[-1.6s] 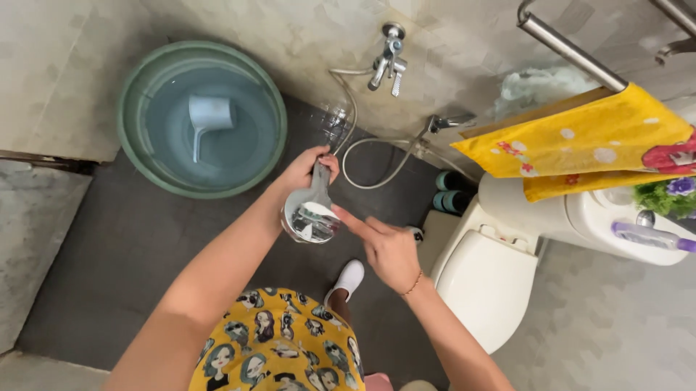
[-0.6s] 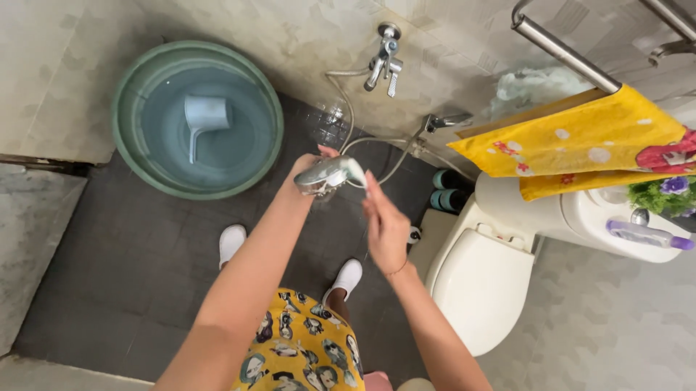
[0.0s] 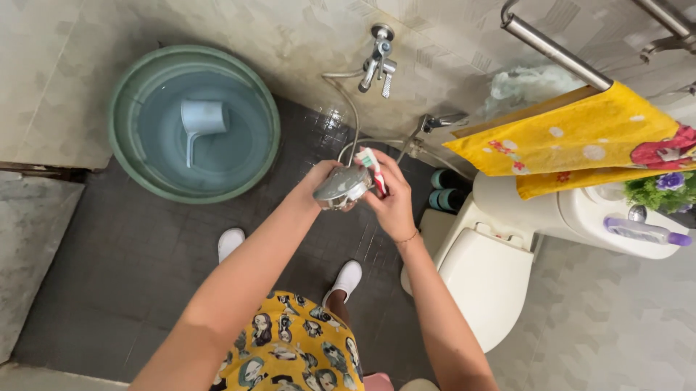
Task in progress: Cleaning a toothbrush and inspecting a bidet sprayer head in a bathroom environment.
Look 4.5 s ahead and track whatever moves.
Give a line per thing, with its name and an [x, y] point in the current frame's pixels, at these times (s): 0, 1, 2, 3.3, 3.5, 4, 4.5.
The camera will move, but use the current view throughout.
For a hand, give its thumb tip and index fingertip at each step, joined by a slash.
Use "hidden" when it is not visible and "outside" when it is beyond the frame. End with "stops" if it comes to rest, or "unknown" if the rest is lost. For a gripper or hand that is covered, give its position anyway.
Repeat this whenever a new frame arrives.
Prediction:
chrome handheld shower head: [341, 187] [367, 138] [370, 144] [363, 136] [363, 136] [362, 141] [366, 147]
red and white toothbrush: [376, 176] [397, 137] [395, 156] [368, 168] [378, 166] [384, 163] [409, 153]
left hand: [342, 167]/[357, 171] [334, 172]/[334, 188] [334, 174]/[327, 195] [325, 163]/[330, 198] [324, 164]/[328, 199] [326, 174]/[323, 209] [326, 181]/[321, 217]
right hand: [361, 188]/[363, 159] [411, 162]/[397, 130] [414, 179]/[392, 145] [386, 190]/[369, 162] [391, 190]/[383, 160] [404, 178]/[381, 155] [422, 170]/[409, 146]

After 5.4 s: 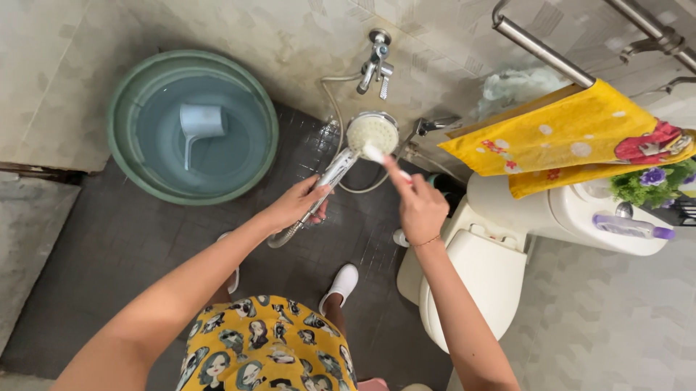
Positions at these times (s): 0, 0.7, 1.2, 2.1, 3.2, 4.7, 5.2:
chrome handheld shower head: [359, 149] [342, 170] [323, 178] [324, 152] [337, 132] [346, 166] [351, 188]
red and white toothbrush: [390, 166] [367, 163] [361, 155] [358, 184] [351, 162] [334, 212] [338, 240]
grey and chrome bidet sprayer: [437, 125] [437, 125] [437, 125] [437, 125] [435, 121] [382, 203] [365, 212]
left hand: [327, 188]/[332, 196] [323, 192]/[316, 177] [308, 188]/[306, 177] [328, 171]/[341, 160] [333, 154]/[339, 146] [349, 186]/[350, 179] [359, 212]/[360, 207]
right hand: [414, 185]/[390, 158] [385, 182]/[369, 155] [372, 175]/[363, 148] [362, 179]/[355, 180] [420, 122]/[435, 127] [369, 206]/[377, 201] [343, 225]/[390, 182]

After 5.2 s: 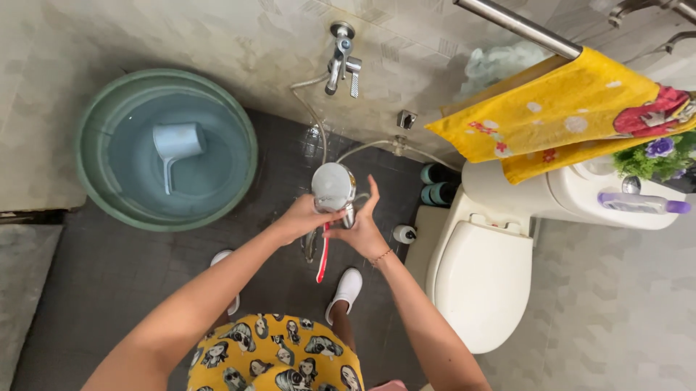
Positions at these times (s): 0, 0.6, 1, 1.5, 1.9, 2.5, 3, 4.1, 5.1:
chrome handheld shower head: [332, 190] [321, 184] [288, 169] [321, 174] [358, 184] [352, 183] [358, 180] [346, 169] [353, 167]
red and white toothbrush: [324, 248] [309, 248] [290, 223] [325, 218] [354, 226] [334, 219] [343, 215] [331, 209] [346, 208]
grey and chrome bidet sprayer: [349, 215] [337, 227] [337, 224] [357, 206] [375, 219] [388, 207] [379, 212] [387, 199] [399, 206]
left hand: [343, 215]/[345, 209] [337, 212]/[337, 205] [310, 191]/[311, 183] [339, 197]/[330, 188] [369, 190]/[368, 182] [345, 157]/[361, 180] [348, 155]/[361, 171] [337, 143]/[351, 150] [344, 139]/[360, 148]
right hand: [328, 231]/[374, 179] [328, 244]/[326, 211] [336, 254]/[340, 216] [350, 233]/[359, 213] [374, 236]/[382, 222] [382, 225]/[387, 212] [377, 229]/[381, 212] [385, 218]/[379, 205] [394, 221]/[393, 198]

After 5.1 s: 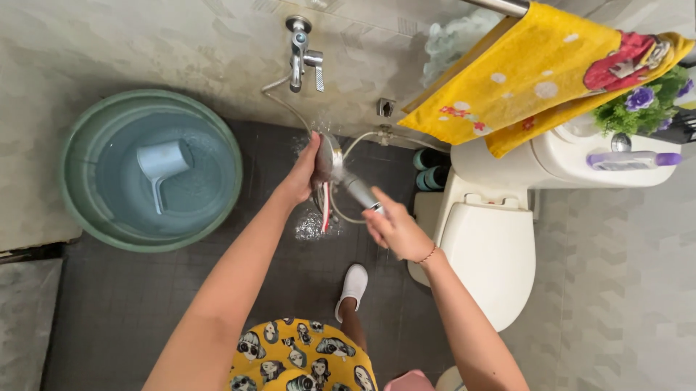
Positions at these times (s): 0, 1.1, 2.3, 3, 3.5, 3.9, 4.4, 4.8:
chrome handheld shower head: [327, 163] [349, 188] [327, 165] [314, 158] [312, 144] [306, 144] [310, 148] [317, 156]
red and white toothbrush: [325, 205] [340, 210] [321, 212] [321, 204] [321, 179] [325, 179] [315, 177] [324, 188]
grey and chrome bidet sprayer: [364, 197] [380, 174] [358, 203] [364, 193] [339, 214] [339, 207] [345, 200] [359, 189]
left hand: [313, 136]/[332, 144] [342, 163]/[348, 169] [343, 181]/[329, 135] [322, 159]/[325, 168] [332, 152]/[325, 155] [326, 153]/[318, 154] [332, 162]/[312, 150] [336, 171]/[311, 149]
right hand: [369, 213]/[366, 189] [355, 190]/[364, 185] [354, 227]/[357, 188] [357, 215]/[360, 190] [336, 232]/[343, 204] [334, 226]/[345, 197] [343, 220]/[351, 193] [352, 207]/[358, 182]

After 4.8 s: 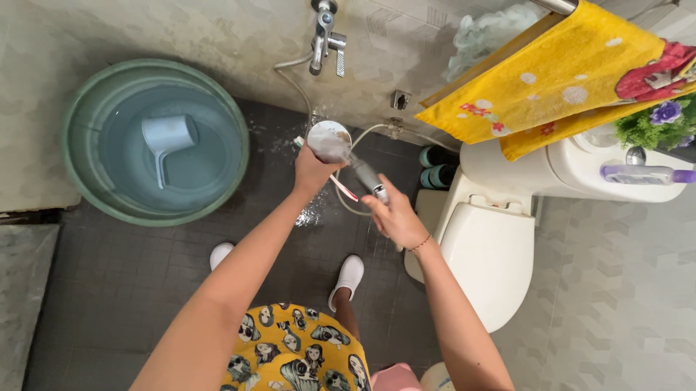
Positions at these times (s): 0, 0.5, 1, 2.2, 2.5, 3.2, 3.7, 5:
chrome handheld shower head: [328, 144] [336, 146] [314, 118] [227, 136] [208, 140] [185, 147] [192, 148] [211, 151]
red and white toothbrush: [333, 178] [340, 190] [339, 165] [268, 140] [245, 142] [224, 147] [230, 151] [250, 155]
grey and chrome bidet sprayer: [371, 181] [377, 186] [365, 211] [372, 217] [369, 225] [355, 232] [360, 227] [363, 210]
left hand: [347, 162]/[322, 137] [355, 167]/[326, 127] [344, 131]/[304, 106] [240, 117]/[236, 128] [217, 121]/[216, 135] [193, 124]/[192, 141] [198, 126]/[197, 143] [221, 132]/[220, 148]
right hand: [363, 200]/[370, 175] [369, 203]/[378, 179] [359, 226]/[371, 204] [364, 232]/[377, 214] [363, 238]/[373, 227] [347, 243]/[361, 234] [352, 239]/[364, 224] [357, 223]/[372, 203]

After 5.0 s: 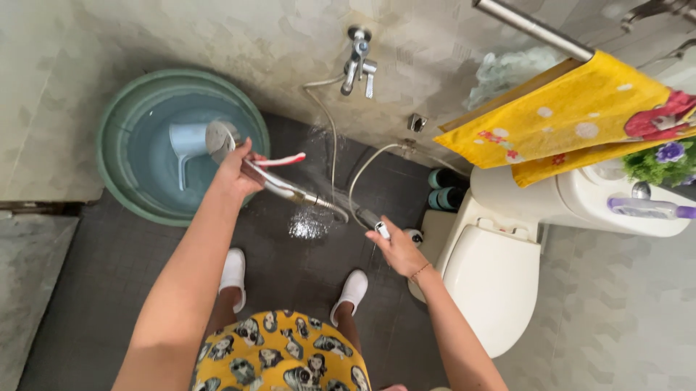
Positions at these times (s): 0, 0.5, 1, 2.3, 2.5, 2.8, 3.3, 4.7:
chrome handheld shower head: [237, 155] [238, 158] [245, 144] [263, 140] [268, 139] [266, 139] [267, 139] [280, 137]
red and white toothbrush: [272, 163] [268, 163] [273, 185] [280, 197] [284, 196] [284, 196] [285, 196] [301, 198]
grey and chrome bidet sprayer: [375, 224] [372, 228] [380, 225] [403, 149] [395, 143] [382, 144] [377, 153] [407, 94]
left hand: [248, 139]/[245, 153] [246, 141]/[243, 154] [258, 139]/[252, 148] [279, 146]/[274, 128] [284, 147]/[272, 138] [284, 149]/[271, 141] [285, 148]/[271, 139] [300, 152]/[281, 128]
right hand: [370, 235]/[384, 218] [367, 239]/[379, 225] [376, 233]/[389, 219] [397, 156]/[398, 149] [388, 150]/[394, 142] [375, 150]/[395, 140] [370, 158]/[391, 148] [402, 100]/[404, 102]

